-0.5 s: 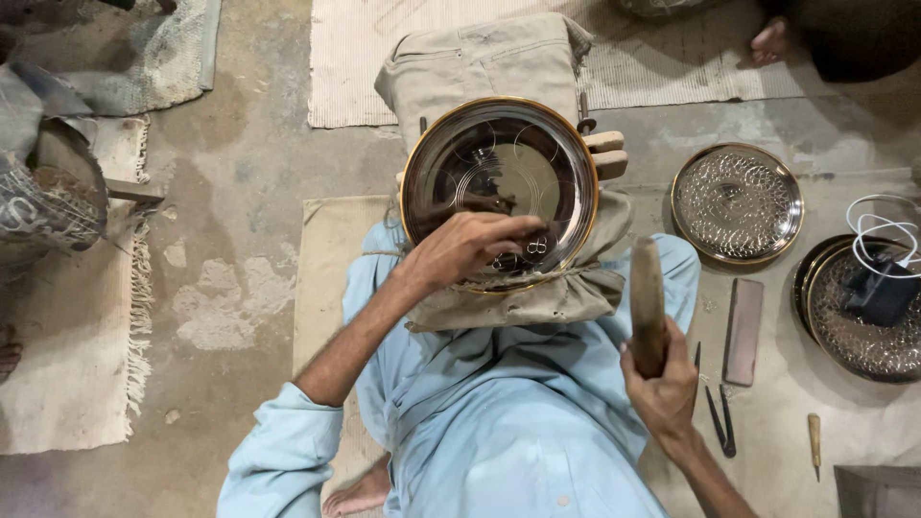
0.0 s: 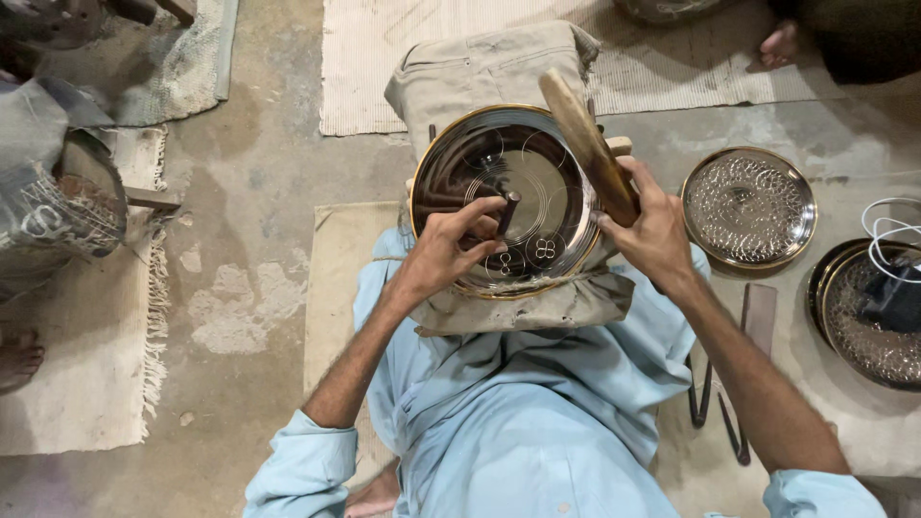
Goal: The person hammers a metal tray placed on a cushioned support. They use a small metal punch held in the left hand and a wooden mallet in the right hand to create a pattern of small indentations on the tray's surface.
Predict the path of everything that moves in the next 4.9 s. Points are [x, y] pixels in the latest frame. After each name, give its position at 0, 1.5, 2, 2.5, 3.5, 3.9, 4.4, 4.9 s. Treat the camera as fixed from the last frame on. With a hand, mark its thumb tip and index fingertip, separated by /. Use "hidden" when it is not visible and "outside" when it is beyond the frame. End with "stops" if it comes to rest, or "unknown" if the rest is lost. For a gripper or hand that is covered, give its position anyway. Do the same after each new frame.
wooden mallet: [590, 148] [636, 320] [656, 335] [677, 321] [615, 172] [638, 194] [649, 197] [653, 208]
small metal punch: [505, 216] [575, 273] [580, 277] [574, 263] [523, 217] [515, 218] [509, 217] [540, 235]
left hand: [504, 248]/[505, 200] [539, 265]/[581, 260] [542, 265]/[584, 263] [540, 262]/[577, 246] [516, 245]/[516, 202] [512, 245]/[504, 207] [519, 245]/[501, 205] [532, 257]/[546, 217]
right hand: [594, 215]/[613, 164] [611, 357]/[637, 348] [616, 356]/[637, 352] [624, 347]/[647, 336] [668, 212]/[650, 153] [671, 193]/[606, 166] [673, 203]/[618, 168] [670, 284]/[678, 236]

